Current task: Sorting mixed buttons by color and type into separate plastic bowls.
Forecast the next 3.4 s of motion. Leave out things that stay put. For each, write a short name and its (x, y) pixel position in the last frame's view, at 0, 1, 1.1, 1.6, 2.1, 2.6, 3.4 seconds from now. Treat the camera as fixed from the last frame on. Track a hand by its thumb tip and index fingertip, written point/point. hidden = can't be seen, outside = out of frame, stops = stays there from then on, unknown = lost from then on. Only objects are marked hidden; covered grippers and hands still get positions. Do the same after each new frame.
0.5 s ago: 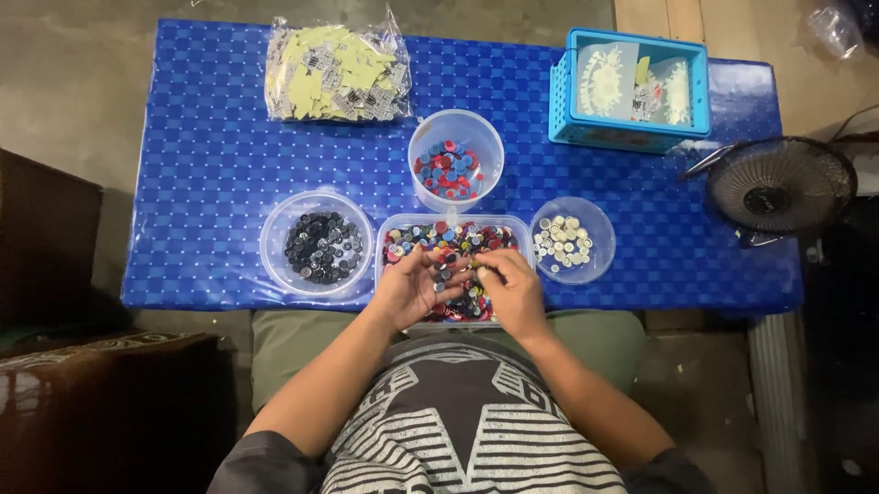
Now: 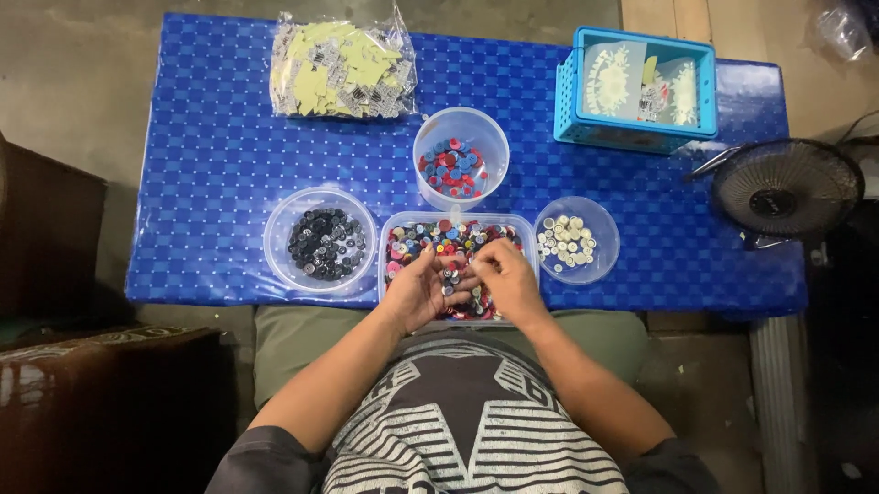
handful of dark and gray buttons: (448, 281) (435, 283) (435, 283) (434, 275) (431, 286) (434, 282) (426, 269)
left hand: (428, 244)/(463, 258) (438, 257)/(449, 266) (437, 255)/(447, 264) (412, 247)/(443, 249) (428, 260)/(443, 262) (432, 260)/(447, 264) (399, 234)/(439, 243)
right hand: (473, 263)/(476, 265) (483, 234)/(485, 247) (479, 224)/(481, 236) (477, 249)/(475, 255) (423, 238)/(418, 237) (500, 253)/(484, 247) (502, 196)/(479, 189)

